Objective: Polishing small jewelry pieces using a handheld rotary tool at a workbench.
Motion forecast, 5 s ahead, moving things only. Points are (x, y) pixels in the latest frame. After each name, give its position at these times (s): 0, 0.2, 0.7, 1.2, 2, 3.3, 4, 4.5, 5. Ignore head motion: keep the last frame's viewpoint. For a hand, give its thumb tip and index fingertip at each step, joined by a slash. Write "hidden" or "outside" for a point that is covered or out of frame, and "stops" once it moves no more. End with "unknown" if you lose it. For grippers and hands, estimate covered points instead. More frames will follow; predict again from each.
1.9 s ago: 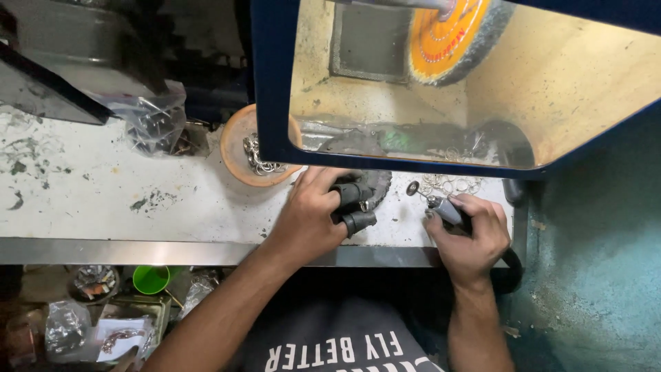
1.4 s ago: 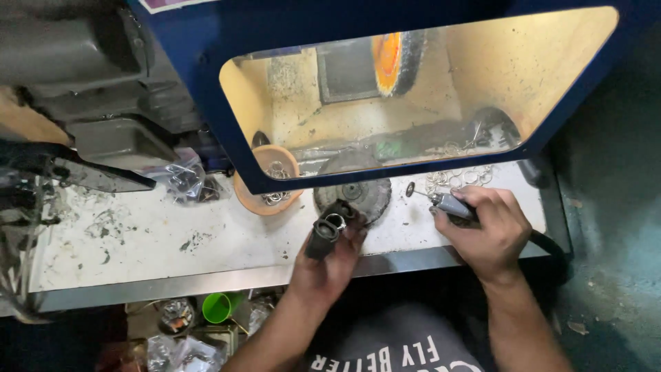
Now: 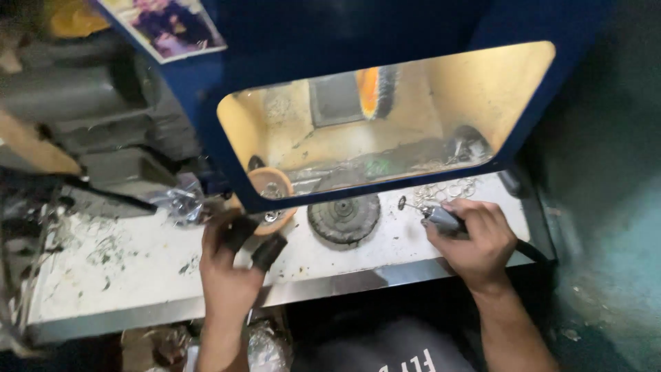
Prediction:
handheld rotary tool: (442, 219) (462, 220) (511, 225) (487, 205) (502, 198) (368, 210) (374, 211) (373, 222) (374, 228)
left hand: (274, 242)/(253, 217) (323, 268)/(315, 245) (359, 267)/(355, 243) (358, 262)/(354, 241) (358, 262)/(354, 240) (356, 267)/(346, 244) (352, 260)/(342, 239) (347, 255)/(344, 237) (340, 257)/(346, 230)
right hand: (431, 213)/(446, 206) (451, 216)/(467, 207) (490, 219)/(507, 214) (473, 209)/(485, 193) (485, 202)/(500, 201) (361, 230)/(362, 201) (364, 232)/(360, 194) (363, 242)/(367, 208) (361, 238)/(373, 210)

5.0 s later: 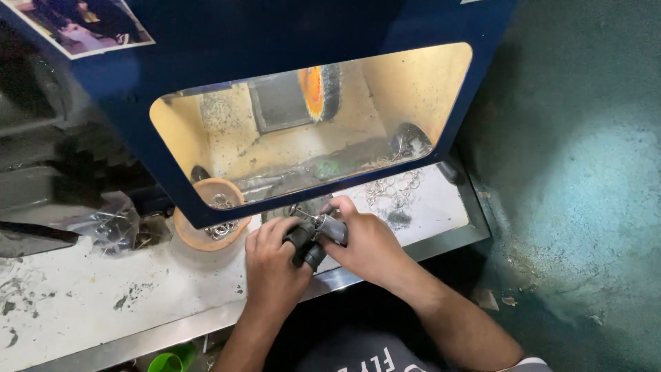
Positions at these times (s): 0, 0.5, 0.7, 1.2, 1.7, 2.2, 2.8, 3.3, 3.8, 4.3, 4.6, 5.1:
handheld rotary tool: (332, 228) (384, 193) (380, 188) (375, 189) (381, 202) (369, 224) (357, 229) (358, 231) (358, 230) (355, 231) stops
left hand: (301, 263)/(304, 235) (307, 254)/(303, 242) (304, 253)/(304, 241) (313, 251)/(305, 241) (319, 243)/(306, 240) (326, 241)/(308, 237) (317, 242)/(308, 238) (315, 245)/(309, 239) (321, 245)/(309, 240) stops
right hand: (320, 241)/(329, 211) (377, 200)/(387, 183) (375, 194)/(386, 176) (368, 196)/(381, 181) (365, 206)/(382, 187) (356, 230)/(366, 214) (345, 235)/(350, 220) (347, 236)/(351, 222) (346, 237)/(352, 222) (344, 238)/(349, 223) stops

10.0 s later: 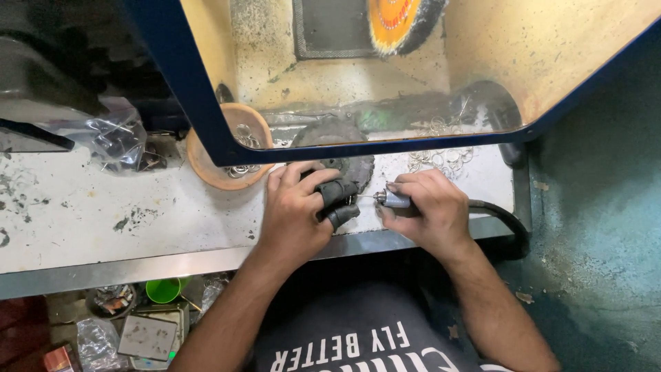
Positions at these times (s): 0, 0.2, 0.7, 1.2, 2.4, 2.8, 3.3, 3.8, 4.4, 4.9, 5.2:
handheld rotary tool: (397, 199) (394, 202) (395, 202) (393, 202) (390, 201) (392, 202) (442, 204) (444, 207) (445, 210) (446, 209) (457, 211)
left hand: (350, 208)/(341, 198) (353, 208)/(342, 199) (350, 208)/(339, 199) (355, 209)/(343, 198) (352, 208)/(342, 198) (352, 208)/(341, 198) (325, 214)/(331, 200) (334, 220)/(331, 202) (257, 183)/(215, 166) (255, 180)/(213, 149) (311, 241)/(299, 218)
right hand: (380, 203)/(393, 188) (379, 205)/(389, 191) (377, 205)/(389, 190) (377, 207)/(388, 191) (375, 206)/(386, 192) (376, 205)/(390, 192) (419, 203)/(450, 201) (422, 202)/(451, 202) (433, 204)/(450, 199) (434, 203)/(453, 198) (442, 202)/(460, 200)

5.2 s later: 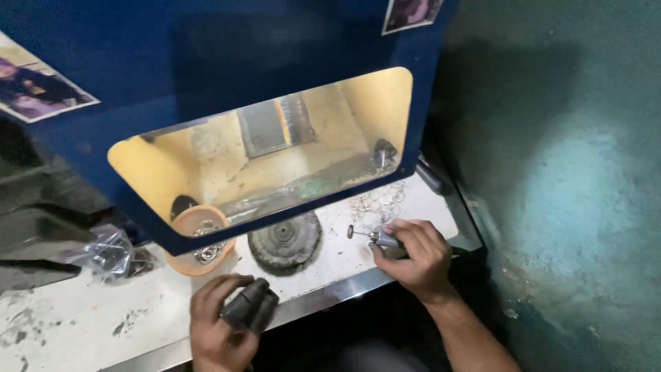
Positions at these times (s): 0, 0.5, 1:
handheld rotary tool: (388, 242) (399, 240) (425, 227)
left hand: (269, 298)/(253, 281) (305, 295)/(292, 275) (291, 293)/(280, 265)
right hand: (375, 237)/(387, 232) (386, 243)/(399, 230) (408, 225)/(422, 214)

